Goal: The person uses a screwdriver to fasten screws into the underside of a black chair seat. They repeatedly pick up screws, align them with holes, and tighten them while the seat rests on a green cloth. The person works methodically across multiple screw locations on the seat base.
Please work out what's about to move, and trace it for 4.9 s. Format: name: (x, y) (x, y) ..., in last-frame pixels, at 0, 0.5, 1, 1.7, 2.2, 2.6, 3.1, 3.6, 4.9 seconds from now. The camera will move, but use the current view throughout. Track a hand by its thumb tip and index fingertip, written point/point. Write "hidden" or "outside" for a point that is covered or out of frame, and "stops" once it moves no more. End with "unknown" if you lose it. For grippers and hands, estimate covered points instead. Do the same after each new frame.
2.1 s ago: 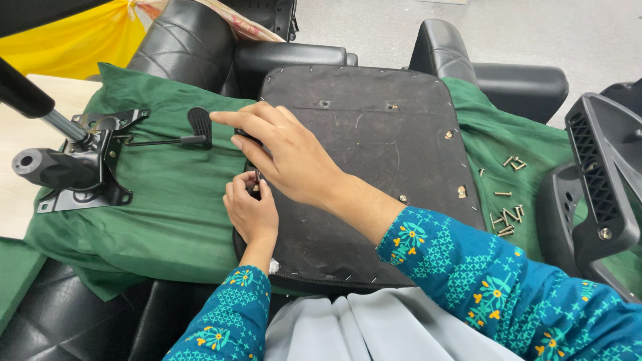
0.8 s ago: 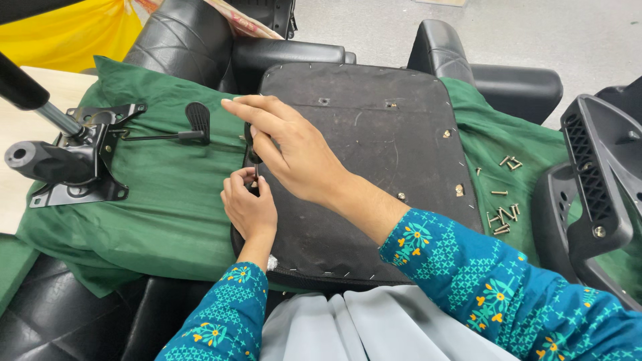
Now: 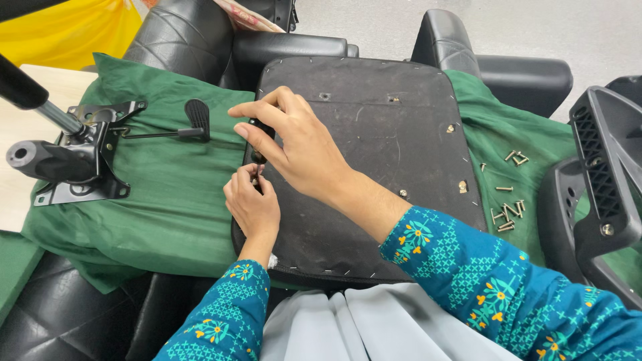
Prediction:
black-handled screwdriver: (259, 148) (253, 148) (252, 145) (252, 143) (250, 143) (250, 143) (250, 142) (252, 138) (237, 136)
left hand: (262, 178)/(260, 170) (260, 171)/(250, 171) (258, 175)/(255, 167) (260, 164)/(248, 162) (256, 166)/(252, 160) (257, 165)/(246, 159) (265, 163)/(253, 148) (264, 158)/(252, 136) (260, 150)/(251, 130)
right hand: (244, 132)/(235, 115) (244, 132)/(231, 112) (239, 128)/(228, 103) (235, 122)/(232, 104) (237, 126)/(239, 109) (243, 133)/(241, 106) (238, 132)/(242, 102) (245, 130)/(244, 108) (241, 133)/(217, 97)

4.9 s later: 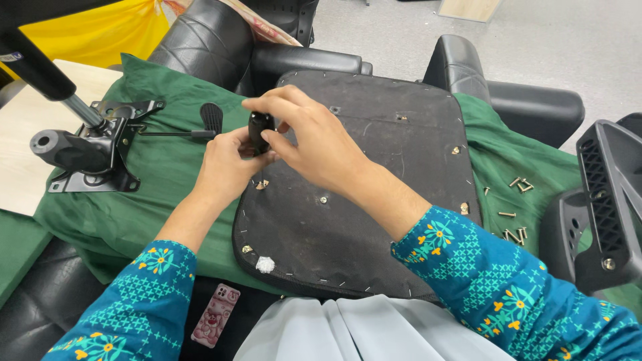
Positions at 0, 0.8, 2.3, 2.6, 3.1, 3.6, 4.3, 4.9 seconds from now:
black-handled screwdriver: (259, 140) (264, 140) (276, 141) (272, 141) (272, 142) (271, 143) (262, 141) (261, 143)
left hand: (278, 156)/(271, 136) (275, 156)/(257, 145) (283, 158)/(265, 151) (279, 159)/(265, 145) (282, 160)/(266, 144) (278, 164)/(265, 150) (270, 162)/(258, 149) (271, 161)/(260, 141)
right hand: (265, 138)/(246, 102) (261, 137)/(262, 112) (266, 131)/(266, 111) (270, 134)/(267, 110) (271, 132)/(270, 111) (267, 132)/(270, 113) (267, 135)/(249, 104) (256, 134)/(241, 110)

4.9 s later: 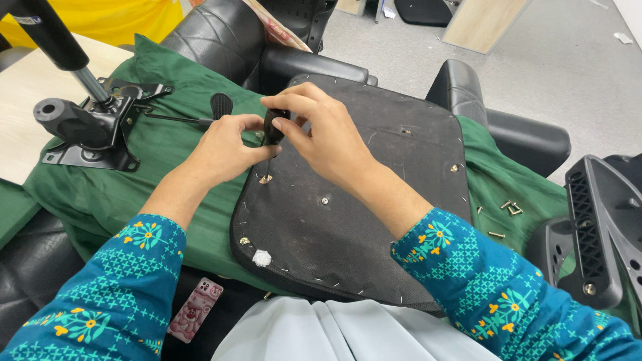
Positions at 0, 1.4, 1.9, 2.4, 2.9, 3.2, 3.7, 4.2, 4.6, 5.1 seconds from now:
black-handled screwdriver: (273, 133) (280, 132) (276, 137) (279, 135) (281, 136) (284, 137) (281, 138) (286, 147) (309, 157) (324, 179)
left hand: (279, 152)/(269, 132) (283, 153)/(270, 137) (280, 158)/(273, 140) (285, 159)/(273, 143) (286, 159)/(273, 146) (289, 160)/(275, 145) (287, 162)/(273, 149) (261, 176)/(265, 154) (246, 182)/(251, 167) (258, 178)/(250, 178)
right hand: (273, 122)/(261, 97) (286, 125)/(276, 97) (285, 131)/(272, 109) (288, 133)/(274, 105) (289, 128)/(279, 108) (280, 130)/(291, 112) (278, 129)/(302, 118) (280, 138)/(294, 121) (316, 139)/(332, 137) (341, 187)/(343, 181)

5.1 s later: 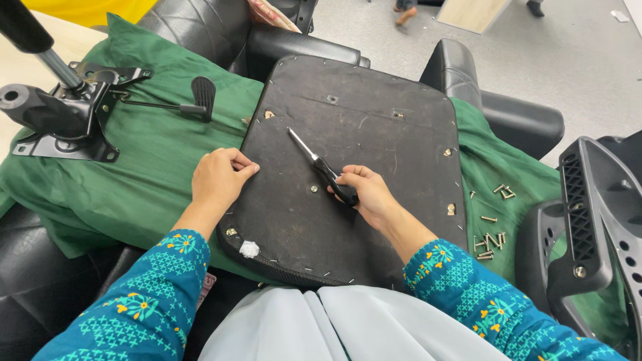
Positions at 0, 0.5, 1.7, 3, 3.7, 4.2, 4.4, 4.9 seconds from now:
black-handled screwdriver: (323, 168) (317, 172) (316, 176) (320, 177) (323, 187) (338, 196) (351, 205) (355, 221)
right hand: (340, 176)/(341, 170) (337, 181)/(334, 174) (337, 183)/(332, 178) (344, 180)/(336, 180) (343, 201)/(337, 189) (357, 213)/(348, 202) (366, 221)/(356, 211) (367, 241)/(360, 229)

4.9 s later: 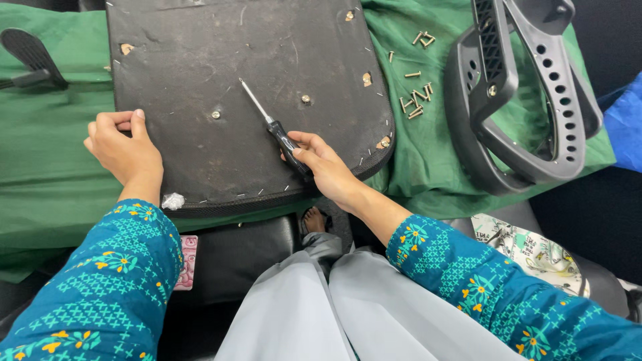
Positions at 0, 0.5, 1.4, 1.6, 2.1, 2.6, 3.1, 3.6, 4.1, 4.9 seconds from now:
black-handled screwdriver: (278, 131) (279, 142) (305, 75) (300, 83) (317, 77) (317, 78) (333, 70) (425, 56) (442, 67) outside
left hand: (139, 117)/(132, 120) (137, 116)/(129, 118) (136, 127)/(130, 127) (138, 122)/(128, 120) (141, 119)/(130, 120) (141, 121)/(130, 122) (149, 119)/(122, 118) (215, 106)/(170, 70) (252, 104)/(213, 69) (271, 9)/outside
right hand: (297, 150)/(288, 137) (292, 165)/(283, 141) (299, 99)/(302, 96) (300, 105)/(301, 98) (313, 103)/(310, 97) (312, 104)/(309, 98) (315, 85)/(315, 88) (406, 61)/(421, 73) (420, 78)/(432, 85) outside

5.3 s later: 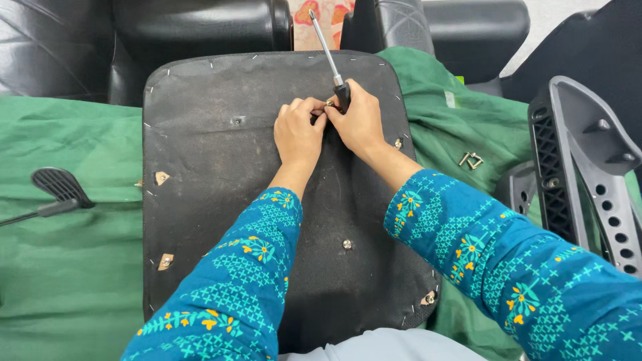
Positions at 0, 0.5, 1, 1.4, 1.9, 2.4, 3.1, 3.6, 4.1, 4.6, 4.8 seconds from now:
black-handled screwdriver: (341, 90) (345, 90) (353, 86) (352, 91) (352, 99) (352, 96) (369, 102) (363, 94) (364, 93) (360, 94) (359, 88)
left hand: (325, 114)/(322, 111) (325, 112)/(319, 114) (322, 108)/(315, 91) (323, 79)/(296, 36) (327, 87)/(296, 43) (324, 115)/(332, 103) (331, 111)/(329, 105) (327, 113)/(327, 106) (326, 112)/(325, 107) (328, 116)/(328, 105) (332, 126)/(326, 102)
right hand: (328, 105)/(340, 102) (324, 102)/(341, 105) (328, 102)/(343, 101) (327, 105)/(343, 105) (328, 110)/(343, 114) (327, 107)/(342, 114) (384, 118)/(384, 71) (360, 92)/(371, 63) (364, 89)/(373, 65) (347, 72)/(368, 50) (362, 62)/(374, 36)

